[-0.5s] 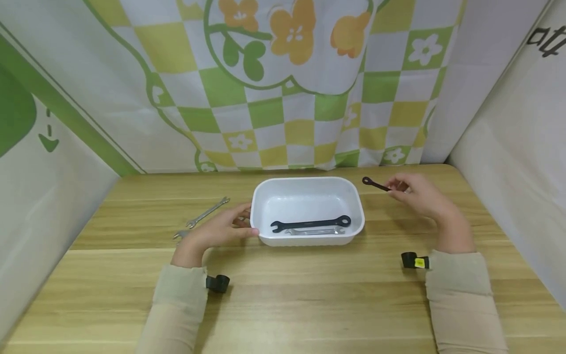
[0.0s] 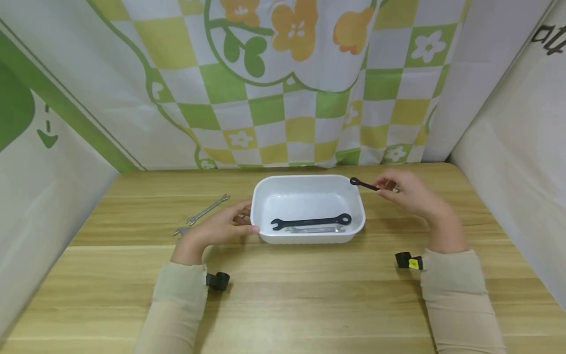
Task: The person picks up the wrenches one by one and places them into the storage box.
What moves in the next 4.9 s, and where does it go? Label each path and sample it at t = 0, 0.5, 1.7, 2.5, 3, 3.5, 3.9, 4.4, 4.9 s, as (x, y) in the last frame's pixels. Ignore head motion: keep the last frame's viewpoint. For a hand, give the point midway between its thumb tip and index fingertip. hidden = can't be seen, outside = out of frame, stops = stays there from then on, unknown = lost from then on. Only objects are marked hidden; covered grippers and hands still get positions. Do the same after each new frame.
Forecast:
small dark purple wrench: (378, 189) (361, 191) (319, 200) (313, 208) (316, 213) stops
right hand: (365, 190) (348, 192) (307, 200) (301, 210) (303, 215) stops

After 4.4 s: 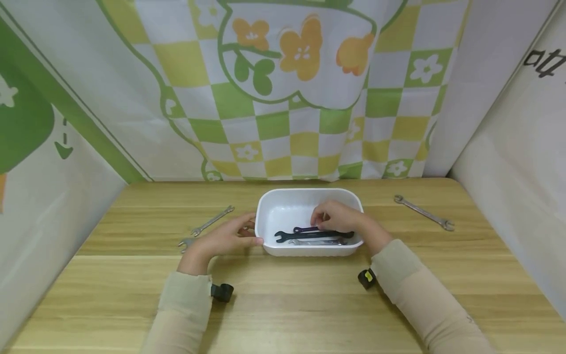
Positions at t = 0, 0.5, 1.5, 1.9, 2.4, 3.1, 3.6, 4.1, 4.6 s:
right hand: (308, 226) (309, 223) (357, 197) (376, 193) (396, 196) (403, 202) (399, 203) (393, 211) (391, 217)

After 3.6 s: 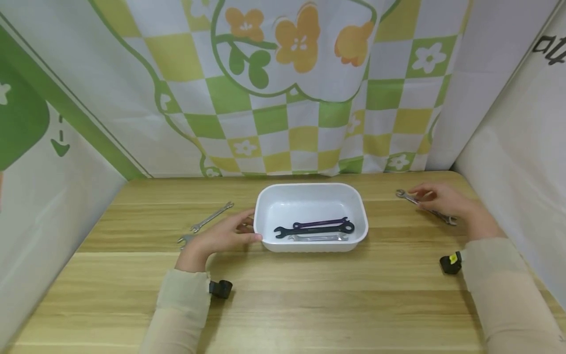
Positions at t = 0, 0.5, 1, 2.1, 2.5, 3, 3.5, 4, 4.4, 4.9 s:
medium silver open-end wrench: (426, 206) (423, 212) (422, 216) (423, 221) (423, 224) (422, 226) (417, 225) (407, 219) (399, 208) (369, 199)
right hand: (401, 199) (394, 206) (393, 212) (394, 220) (393, 223) (392, 223) (387, 223) (378, 217) (370, 205) (340, 198)

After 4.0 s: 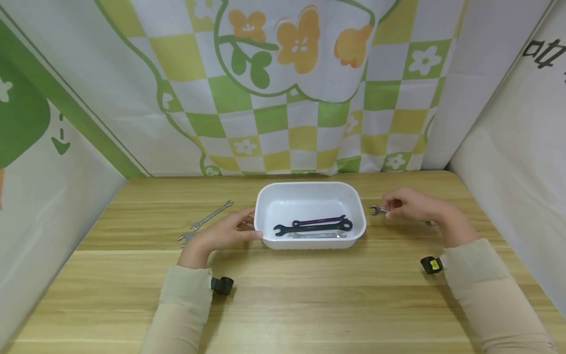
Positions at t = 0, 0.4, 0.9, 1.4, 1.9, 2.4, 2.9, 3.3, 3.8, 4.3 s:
medium silver open-end wrench: (404, 216) (396, 206) (367, 196) (344, 194) (330, 198) (326, 204) (324, 208) (322, 215) stops
right hand: (376, 214) (368, 203) (339, 196) (317, 196) (304, 200) (301, 207) (299, 209) (299, 215) stops

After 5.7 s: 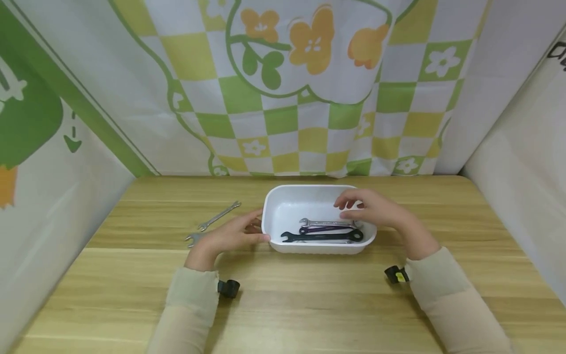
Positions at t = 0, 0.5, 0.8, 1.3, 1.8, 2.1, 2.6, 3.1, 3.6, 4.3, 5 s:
large silver open-end wrench: (223, 228) (223, 228) (223, 228) (223, 228) (223, 228) (223, 228) (223, 228) (224, 230) (223, 235) (217, 244) (216, 245)
left hand: (266, 222) (265, 222) (266, 222) (262, 223) (236, 220) (227, 221) (223, 227) (223, 230) (219, 235) (209, 242) (209, 246)
right hand: (329, 210) (351, 198) (355, 202) (354, 209) stops

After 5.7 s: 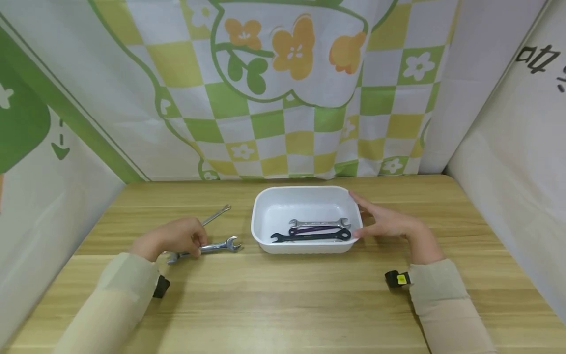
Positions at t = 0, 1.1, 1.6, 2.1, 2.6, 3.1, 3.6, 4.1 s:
large silver open-end wrench: (204, 250) (212, 219) (240, 206) (274, 198) (295, 200) (296, 204) (302, 210) (300, 216)
left hand: (197, 252) (205, 222) (232, 208) (265, 201) (284, 202) (289, 205) (293, 212) (291, 217)

